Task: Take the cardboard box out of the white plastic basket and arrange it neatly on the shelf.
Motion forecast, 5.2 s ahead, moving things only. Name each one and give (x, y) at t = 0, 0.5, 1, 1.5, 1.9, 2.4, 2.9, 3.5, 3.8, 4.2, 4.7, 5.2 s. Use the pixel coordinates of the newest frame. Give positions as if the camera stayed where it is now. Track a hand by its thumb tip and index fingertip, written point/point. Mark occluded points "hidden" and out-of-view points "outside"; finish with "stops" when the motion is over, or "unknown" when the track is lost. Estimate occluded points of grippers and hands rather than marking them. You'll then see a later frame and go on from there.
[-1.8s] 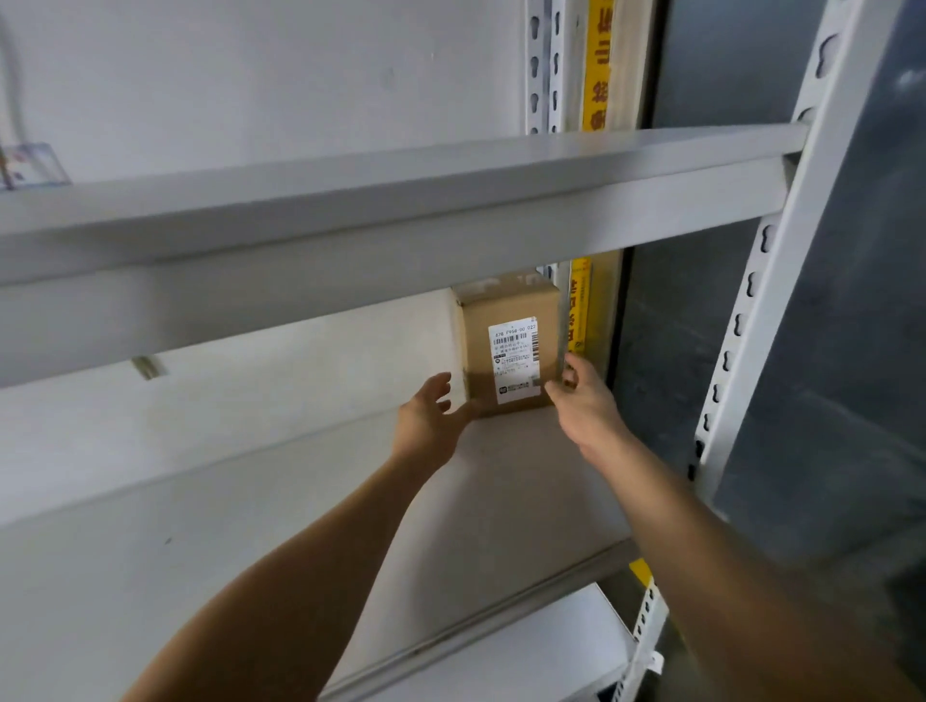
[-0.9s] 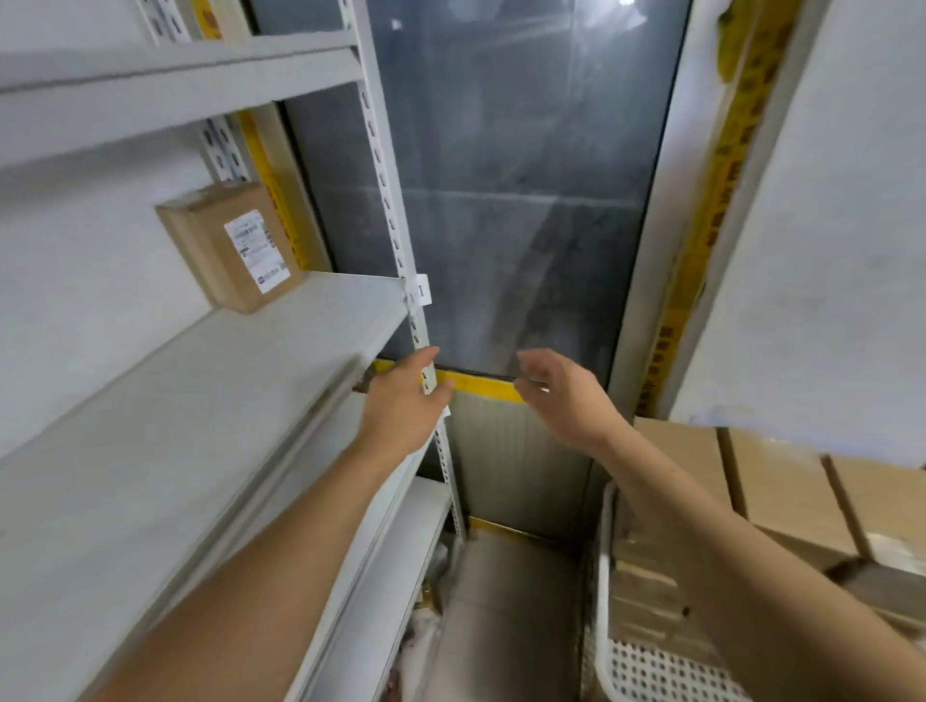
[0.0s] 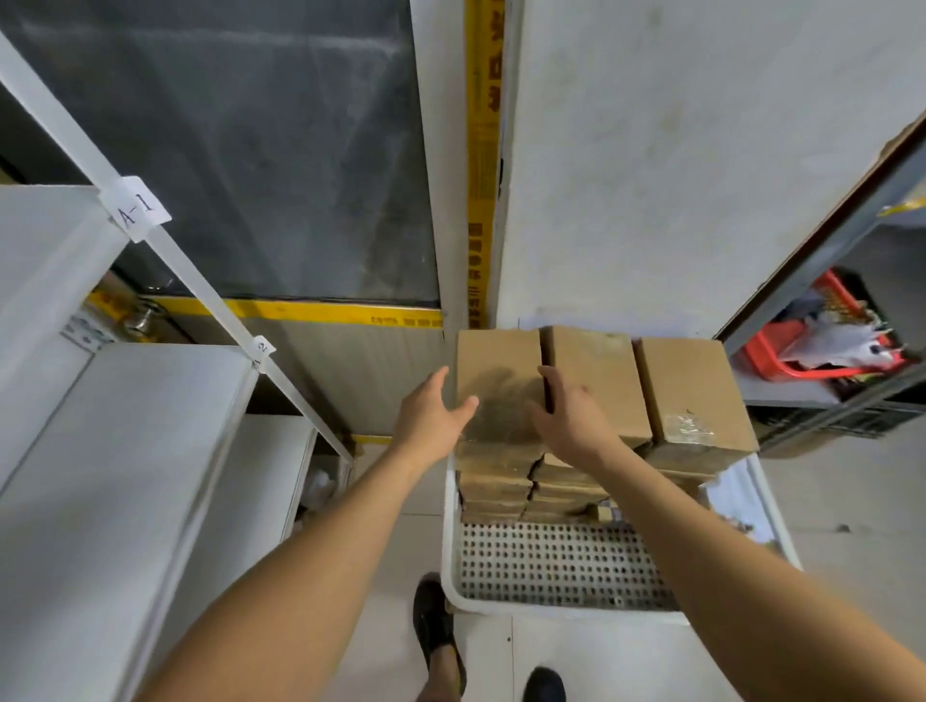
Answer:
cardboard box with white label and torn tape: (499, 397) (492, 381) (490, 347) (500, 320) (480, 321) (489, 332) (338, 358) outside outside outside outside outside
left hand: (477, 394)/(444, 363) (478, 383)/(462, 382) (447, 355)/(455, 341) (437, 316)/(424, 310) (452, 325)/(455, 315) (450, 343)/(438, 305) (304, 375)/(261, 324) outside outside outside outside outside
right hand: (528, 401)/(544, 367) (504, 395)/(533, 363) (476, 366)/(533, 313) (545, 305)/(503, 318) (548, 332)/(520, 332) (526, 340)/(516, 310) (394, 353)/(384, 307) outside outside outside outside outside

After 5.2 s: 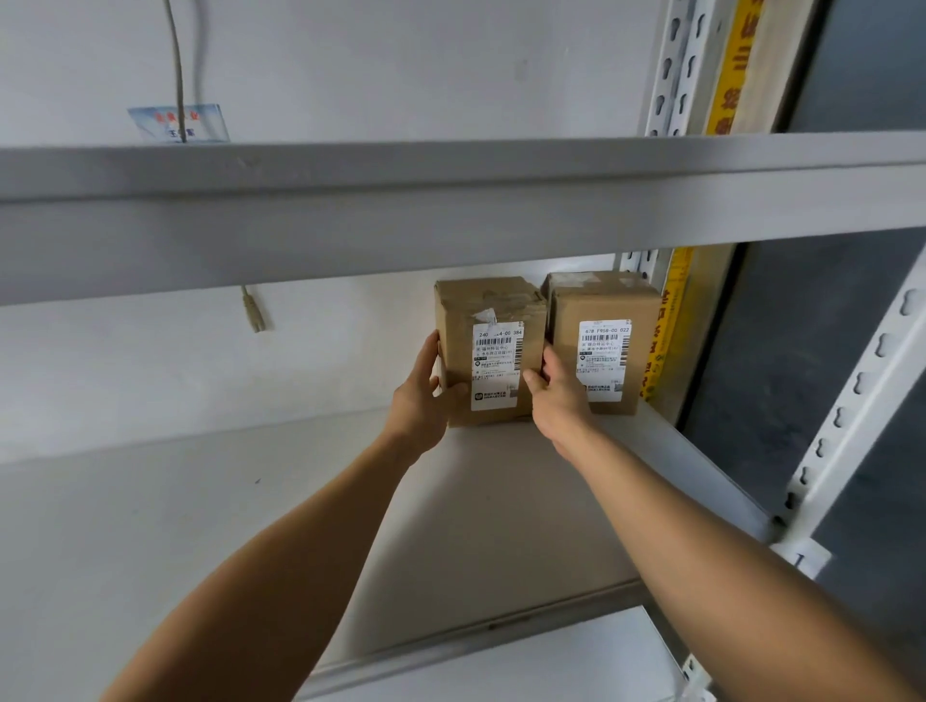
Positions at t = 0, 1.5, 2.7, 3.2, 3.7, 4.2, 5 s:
left hand: (458, 392)/(446, 331) outside unknown
right hand: (530, 370)/(539, 338) outside unknown

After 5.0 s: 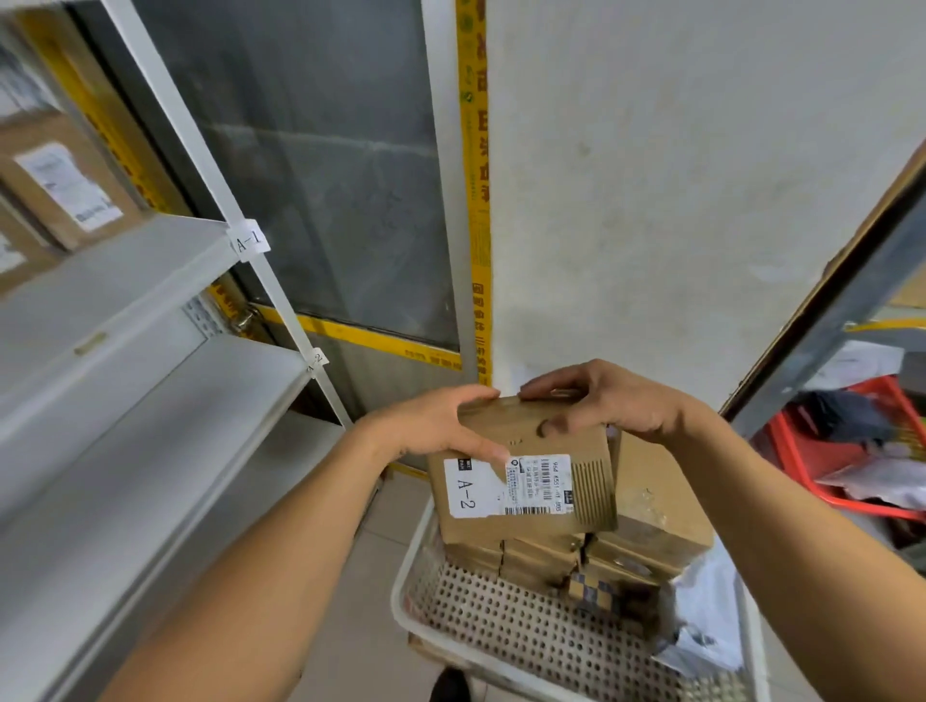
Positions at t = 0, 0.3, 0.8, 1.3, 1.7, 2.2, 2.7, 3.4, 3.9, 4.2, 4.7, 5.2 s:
cardboard box with A-2 label: (524, 470) (475, 413) (255, 408) outside outside outside outside outside outside outside stops
left hand: (514, 463)/(501, 396) (460, 401)/(435, 371) (226, 421)/(231, 397) outside outside outside outside outside outside outside outside (366, 418)/(365, 393)
right hand: (548, 429)/(525, 397) (513, 383)/(546, 331) (316, 404)/(325, 357) outside outside outside outside outside outside outside (96, 381)/(113, 355) (436, 442)/(451, 420)

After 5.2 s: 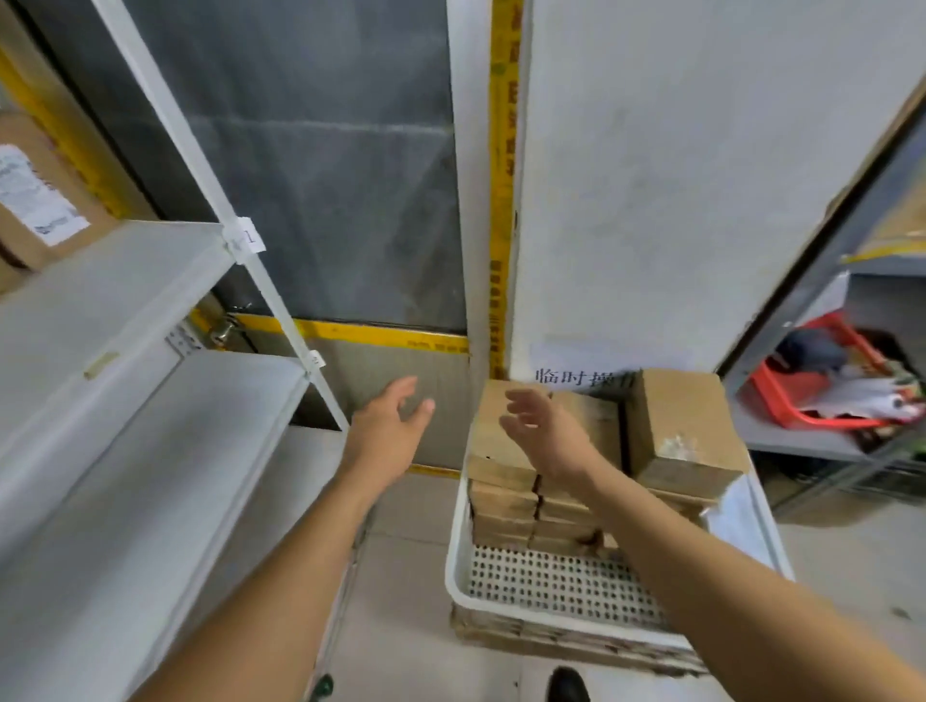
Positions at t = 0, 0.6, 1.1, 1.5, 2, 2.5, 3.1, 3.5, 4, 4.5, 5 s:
cardboard box with white label and shiny tape: (684, 431) (684, 431) (682, 417) (675, 398) (638, 387) (594, 399) (523, 404) (365, 409) outside outside outside
left hand: (429, 398)/(417, 376) (644, 407)/(620, 388) (683, 415)/(650, 403) (670, 401)/(623, 368) (638, 398)/(599, 359) (566, 396)/(540, 356) (503, 409)/(483, 389) (333, 428)/(301, 397) outside outside outside
right hand: (501, 412)/(505, 391) (698, 420)/(707, 400) (707, 424)/(719, 420) (709, 414)/(710, 406) (649, 387)/(636, 382) (616, 397)/(608, 392) (562, 393)/(542, 376) (414, 410)/(393, 367) (10, 485)/outside outside outside

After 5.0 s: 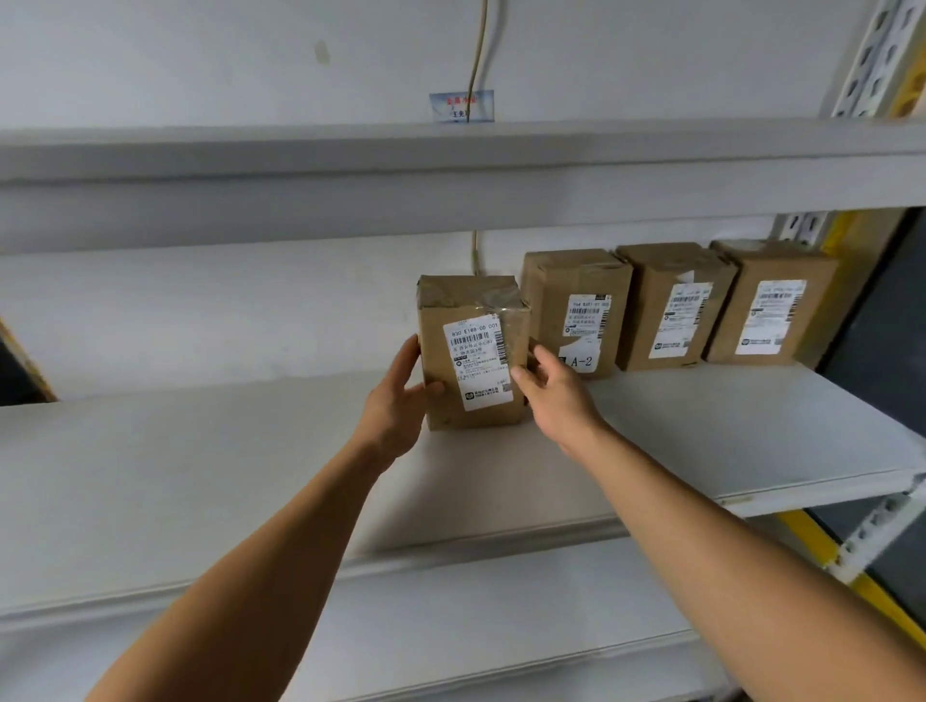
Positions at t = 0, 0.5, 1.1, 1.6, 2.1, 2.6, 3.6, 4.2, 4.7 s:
cardboard box with white label and shiny tape: (475, 352) (479, 323) stops
left hand: (434, 395)/(434, 337) (447, 355)/(444, 307) (451, 348)/(427, 309) (454, 393)/(441, 375) (562, 546)/(563, 502) outside unknown
right hand: (513, 371)/(517, 348) (520, 329)/(533, 315) (514, 330)/(531, 317) (545, 399)/(551, 376) (681, 622)/(695, 575) outside unknown

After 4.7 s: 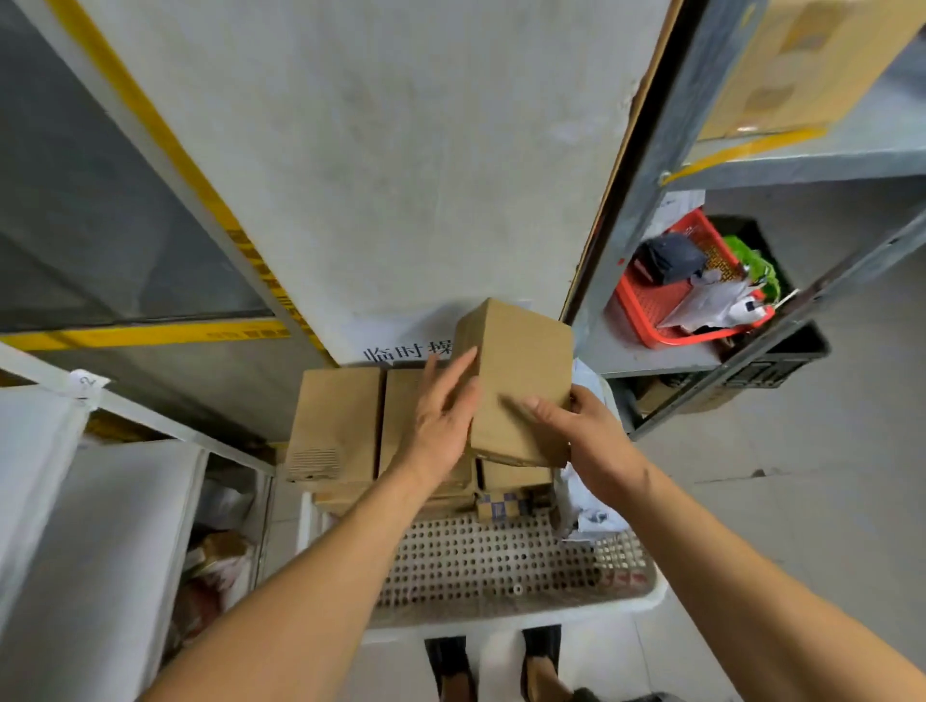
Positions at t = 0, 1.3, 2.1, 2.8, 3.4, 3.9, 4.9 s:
cardboard box with slanted red-marked label: (514, 382) (432, 404) (343, 387) outside hidden hidden hidden
left hand: (486, 378)/(487, 347) (409, 410)/(393, 364) (300, 429)/(296, 408) outside unknown
right hand: (521, 401)/(534, 390) (452, 400)/(517, 322) (376, 395)/(389, 366) (36, 533)/(36, 468) unknown

